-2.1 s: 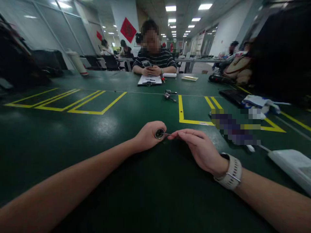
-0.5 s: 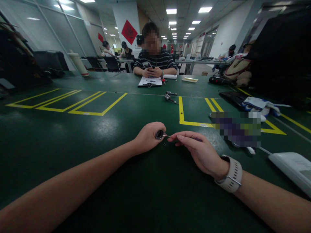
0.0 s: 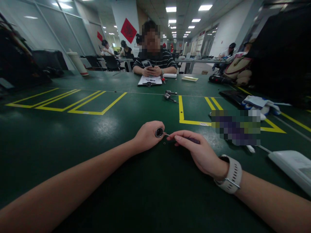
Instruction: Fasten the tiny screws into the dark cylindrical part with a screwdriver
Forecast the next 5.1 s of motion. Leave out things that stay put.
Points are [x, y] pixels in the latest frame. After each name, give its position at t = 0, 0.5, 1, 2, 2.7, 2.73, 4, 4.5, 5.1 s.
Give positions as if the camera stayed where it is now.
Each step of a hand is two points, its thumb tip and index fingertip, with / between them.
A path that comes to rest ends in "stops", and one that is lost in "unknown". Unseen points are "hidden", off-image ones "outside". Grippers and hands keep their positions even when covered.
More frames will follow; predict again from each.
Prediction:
right hand: [175, 138]/[169, 136] [180, 133]/[174, 134] [180, 134]/[173, 135] [183, 134]/[181, 138] [182, 135]/[176, 140] [180, 136]/[174, 140] [180, 134]/[174, 136] [179, 135]/[173, 138] [185, 132]/[182, 136]

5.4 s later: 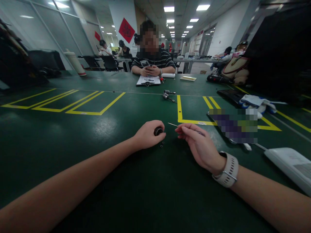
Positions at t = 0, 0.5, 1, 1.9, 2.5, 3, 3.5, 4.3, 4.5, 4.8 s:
purple-handled screwdriver: [187, 129] [192, 126] [190, 128] [179, 107] [170, 100] [172, 111] [175, 141] [189, 150] [196, 152] [200, 151]
dark cylindrical metal part: [158, 131] [161, 138] [150, 125] hidden hidden hidden [135, 116] stops
dark cylindrical metal part: [165, 96] [165, 96] [165, 96] [165, 96] [163, 94] [164, 106] [157, 140] hidden hidden [182, 165]
left hand: [165, 134]/[163, 134] [173, 142]/[169, 139] [175, 142]/[171, 142] [173, 137]/[171, 137] [143, 113]/[142, 115] [144, 111]/[144, 104] [157, 138]/[157, 132] [154, 166]/[162, 158] [159, 160]/[167, 147] [168, 154]/[175, 139]
right hand: [183, 127]/[180, 127] [184, 124]/[183, 122] [182, 125]/[179, 123] [173, 107]/[174, 103] [168, 100]/[169, 97] [170, 112]/[171, 108] [167, 143]/[168, 143] [178, 148]/[174, 150] [183, 149]/[179, 151] [188, 146]/[183, 146]

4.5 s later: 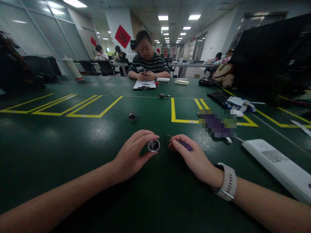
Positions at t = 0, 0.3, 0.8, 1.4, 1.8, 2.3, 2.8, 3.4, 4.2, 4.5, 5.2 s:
purple-handled screwdriver: [182, 143] [186, 142] [182, 148] [184, 123] [181, 150] [174, 160] [175, 148] [174, 146] [173, 144] [176, 138] [176, 138]
dark cylindrical metal part: [154, 146] [163, 141] [152, 137] [148, 141] [146, 142] [154, 136] [154, 136] [151, 132] stops
left hand: [153, 150]/[159, 139] [161, 147]/[166, 134] [160, 146]/[157, 136] [161, 149]/[155, 142] [157, 146]/[153, 146] [159, 140]/[156, 142] [160, 140]/[158, 143] [159, 136]/[154, 139] stops
right hand: [172, 141]/[170, 143] [176, 138]/[172, 140] [176, 168]/[175, 153] [176, 120]/[176, 122] [170, 147]/[165, 155] [164, 157]/[161, 161] [165, 146]/[162, 152] [165, 144]/[160, 146] [163, 143]/[158, 146] [167, 134]/[163, 137] [166, 134]/[162, 138]

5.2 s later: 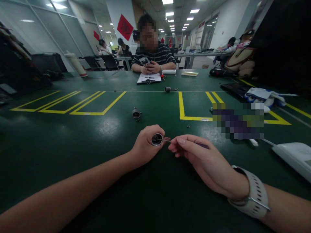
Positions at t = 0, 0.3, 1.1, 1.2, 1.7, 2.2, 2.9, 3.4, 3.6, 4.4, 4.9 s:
purple-handled screwdriver: [191, 144] [189, 150] [192, 142] [192, 142] [196, 146] [194, 151] [192, 152] [192, 149] [192, 146] stops
left hand: [166, 139]/[162, 142] [167, 139]/[162, 142] [167, 140]/[163, 142] [168, 141]/[163, 143] [167, 140]/[163, 142] [169, 140]/[163, 142] [168, 141]/[163, 143] [167, 145]/[165, 139] [170, 146]/[166, 141] [167, 145]/[163, 144] [166, 141]/[160, 141]
right hand: [178, 139]/[172, 143] [174, 148]/[167, 149] [180, 138]/[175, 143] [181, 137]/[176, 142] [179, 143]/[173, 149] [177, 147]/[173, 155] [177, 149]/[173, 158] [176, 146]/[173, 155] [178, 143]/[175, 151] [178, 144]/[174, 152] [177, 143]/[172, 150]

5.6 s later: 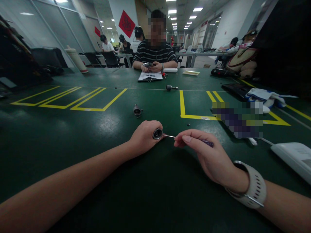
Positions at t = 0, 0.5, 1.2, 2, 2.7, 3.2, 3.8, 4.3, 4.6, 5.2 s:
purple-handled screwdriver: [193, 140] [189, 144] [182, 138] [188, 140] [188, 145] [185, 141] [185, 143] [183, 143] [188, 141] [184, 137]
right hand: [183, 136]/[175, 140] [176, 141]/[170, 146] [181, 133]/[173, 134] [182, 135]/[177, 143] [176, 143]/[172, 143] [177, 140]/[172, 142] [174, 142]/[169, 144] [173, 144]/[168, 144] [181, 139]/[173, 141] [180, 135]/[173, 140]

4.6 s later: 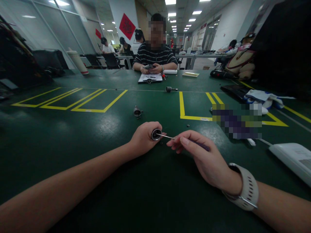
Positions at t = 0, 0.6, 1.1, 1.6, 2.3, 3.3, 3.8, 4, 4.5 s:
purple-handled screwdriver: [187, 141] [183, 138] [184, 139] [183, 137] [183, 137] [183, 139] [184, 147] [182, 144] [184, 144]
right hand: [180, 139]/[173, 142] [179, 135]/[172, 141] [178, 136]/[171, 139] [181, 135]/[174, 138] [181, 135]/[174, 139] [183, 134]/[178, 139] [171, 146]/[164, 147] [173, 146]/[164, 145] [177, 142]/[167, 142]

